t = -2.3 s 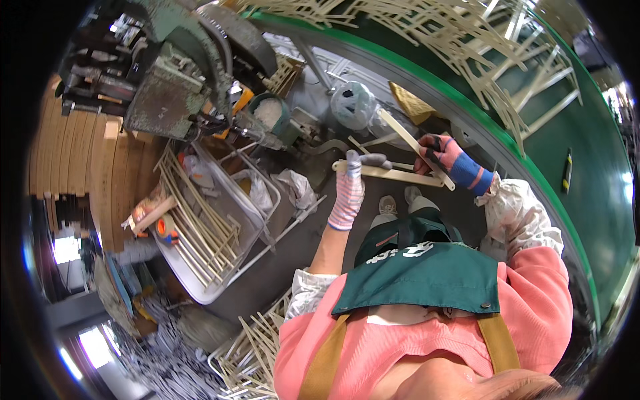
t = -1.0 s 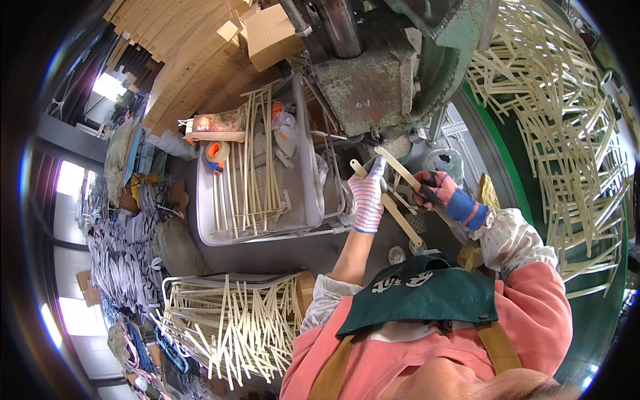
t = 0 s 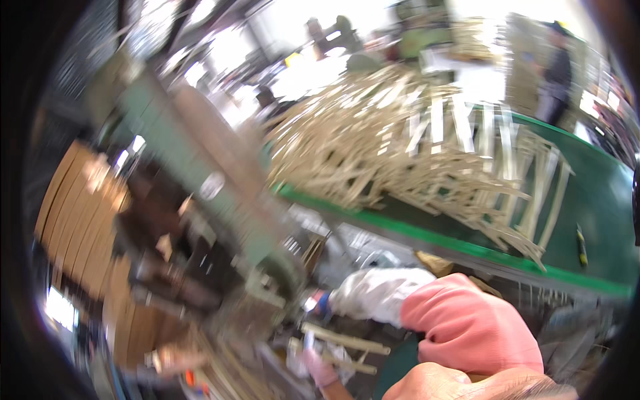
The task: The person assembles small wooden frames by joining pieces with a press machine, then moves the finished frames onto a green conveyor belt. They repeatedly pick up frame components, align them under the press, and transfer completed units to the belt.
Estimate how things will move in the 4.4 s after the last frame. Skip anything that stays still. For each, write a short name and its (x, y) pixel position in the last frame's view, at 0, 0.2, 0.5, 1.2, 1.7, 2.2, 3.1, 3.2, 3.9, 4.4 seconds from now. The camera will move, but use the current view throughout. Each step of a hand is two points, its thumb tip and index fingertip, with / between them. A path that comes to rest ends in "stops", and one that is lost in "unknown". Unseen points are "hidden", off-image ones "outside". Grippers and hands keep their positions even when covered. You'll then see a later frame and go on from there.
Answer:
cream ladder-shaped frame section: (340, 362) (335, 356) (333, 355) (339, 389) (312, 399) outside (340, 367) (336, 365) (323, 353) (325, 357)
cream ladder-shaped frame section: (346, 340) (342, 336) (339, 327) (353, 314) (351, 311) (354, 305) (338, 316) (338, 315) (342, 315) (349, 309)
left hand: (308, 337)/(310, 338) (304, 316)/(307, 317) (307, 315)/(311, 317) (301, 374)/(310, 375) (269, 389)/(267, 376) unknown
right hand: (305, 304)/(305, 303) (295, 301)/(295, 300) (295, 297)/(296, 296) (301, 311)/(307, 307) (294, 307)/(291, 303) (358, 342)/(361, 345) (330, 317)/(313, 311) (330, 319)/(311, 312) (332, 312)/(299, 305) (331, 311)/(304, 307)

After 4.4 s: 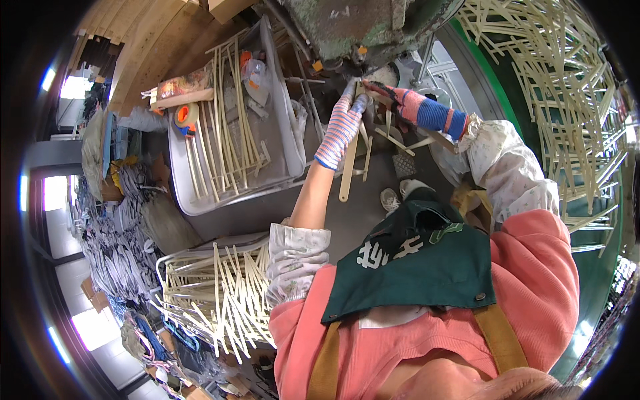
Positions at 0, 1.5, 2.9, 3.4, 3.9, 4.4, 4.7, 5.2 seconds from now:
cream ladder-shaped frame section: (352, 155) (343, 160) (375, 160) (372, 151) (367, 158) (371, 150) stops
cream ladder-shaped frame section: (405, 122) (381, 196) (403, 125) (400, 132) (393, 136) (398, 132) (401, 137) (409, 134)
left hand: (362, 98)/(354, 86) (307, 177)/(289, 177) (361, 111)/(361, 122) (373, 102)/(371, 117) (368, 114)/(368, 121) (362, 110)/(365, 110) (362, 108)/(357, 94) (360, 102)/(359, 91)
right hand: (394, 110)/(368, 85) (435, 119)/(427, 122) (402, 115)/(407, 119) (394, 88)/(396, 90) (377, 86)/(375, 83) (378, 84)/(372, 78) (368, 92)/(359, 81) (367, 95)/(365, 87)

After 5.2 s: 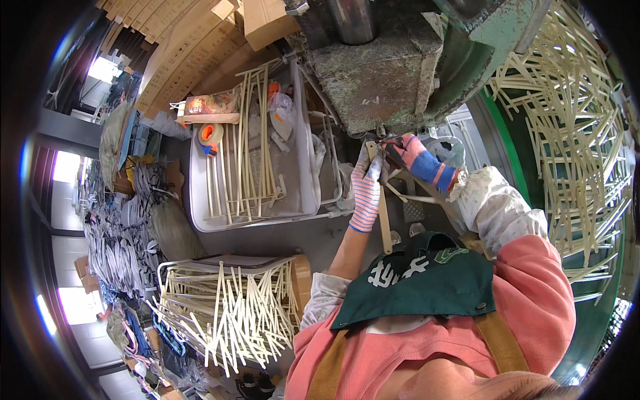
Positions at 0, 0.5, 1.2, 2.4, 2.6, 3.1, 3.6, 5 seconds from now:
cream ladder-shaped frame section: (383, 202) (376, 198) (362, 199) (365, 176) (364, 182) (382, 236) (477, 282) (596, 153)
cream ladder-shaped frame section: (420, 187) (417, 185) (411, 188) (413, 164) (410, 168) (451, 207) (522, 320) (603, 200)
left hand: (378, 158)/(378, 147) (378, 155)/(382, 147) (383, 157)/(387, 150) (352, 197)/(357, 206) (348, 203)/(349, 205) (363, 250)/(358, 243) (487, 285)/(500, 253) (602, 204)/(614, 190)
right hand: (385, 147)/(384, 139) (379, 145)/(384, 154) (386, 159)/(388, 154) (430, 161)/(431, 165) (433, 172)/(435, 168) (467, 210)/(472, 197) (560, 294)/(551, 304) (602, 174)/(602, 172)

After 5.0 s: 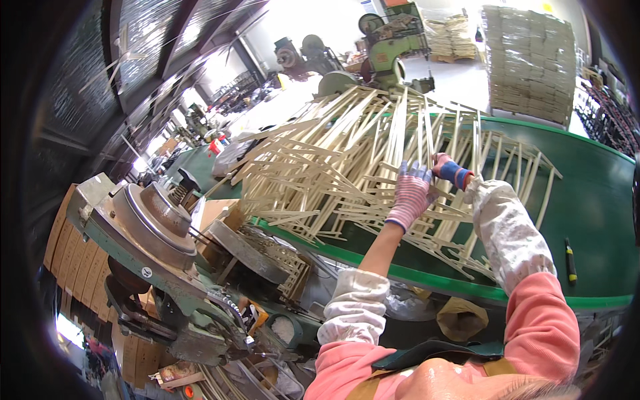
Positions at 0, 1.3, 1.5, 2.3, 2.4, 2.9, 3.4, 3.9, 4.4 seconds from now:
left hand: (436, 194)/(429, 170) (415, 183)/(420, 170) (445, 198)/(453, 176) (485, 313)/(490, 296) (456, 336)/(456, 320) (255, 347)/(247, 345) (284, 343)/(272, 335) (368, 348)/(367, 334) (532, 324)/(545, 310)
right hand: (429, 167)/(429, 164) (519, 347)/(519, 340) (534, 359)/(533, 353) (501, 347)/(495, 343) (496, 348)/(489, 344) (469, 343)/(465, 341) (418, 375)/(417, 370) (431, 389)/(430, 383) outside

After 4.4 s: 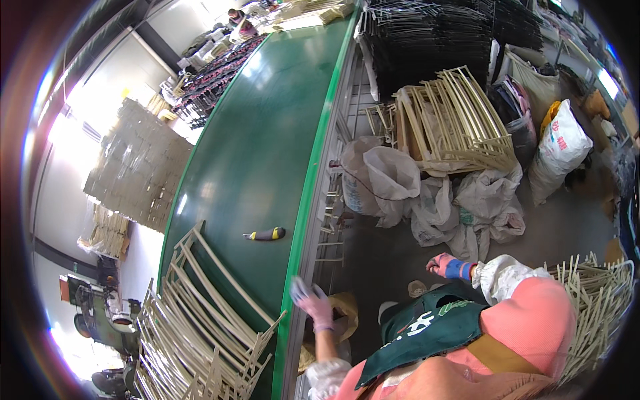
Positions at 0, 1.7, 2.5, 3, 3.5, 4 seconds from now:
black and yellow utility knife: (265, 235) (273, 157) (272, 156) (278, 151) stops
left hand: (314, 288)/(297, 280) (284, 162)/(276, 154) (284, 162)/(279, 153) (288, 158)/(285, 149) stops
right hand: (431, 272)/(427, 271) (327, 105)/(326, 99) (314, 114)/(323, 103) stops

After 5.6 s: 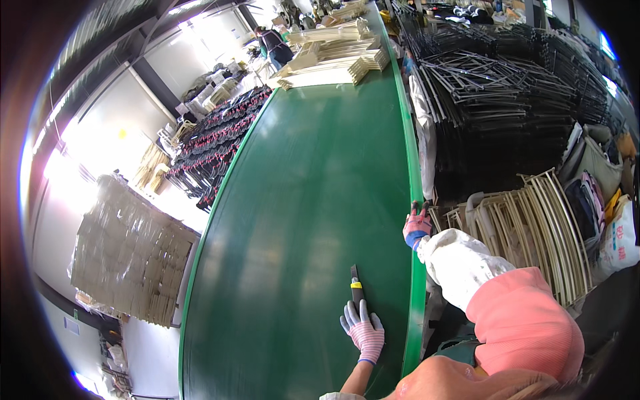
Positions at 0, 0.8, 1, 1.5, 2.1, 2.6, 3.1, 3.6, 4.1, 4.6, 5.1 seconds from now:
black and yellow utility knife: (357, 290) (353, 295) (353, 295) (352, 296) (383, 204) (373, 165) (361, 163) (362, 168) (366, 181) (332, 258) (239, 356)
left hand: (375, 315)/(362, 302) (371, 321)/(360, 304) (371, 321)/(359, 305) (370, 323)/(359, 308) (423, 320)/(390, 299) (432, 326)/(410, 306) (441, 334)/(422, 312) (422, 321)/(411, 299) (432, 307)/(407, 286) stops
right hand: (408, 215)/(415, 202) (406, 220)/(412, 204) (405, 225)/(408, 212) (406, 222)/(411, 209) (397, 228)/(403, 209) (392, 187)/(378, 181) (397, 182)/(384, 181) (395, 180)/(386, 180) (396, 179)/(381, 172) (361, 242)/(345, 239) (301, 331)/(286, 327)

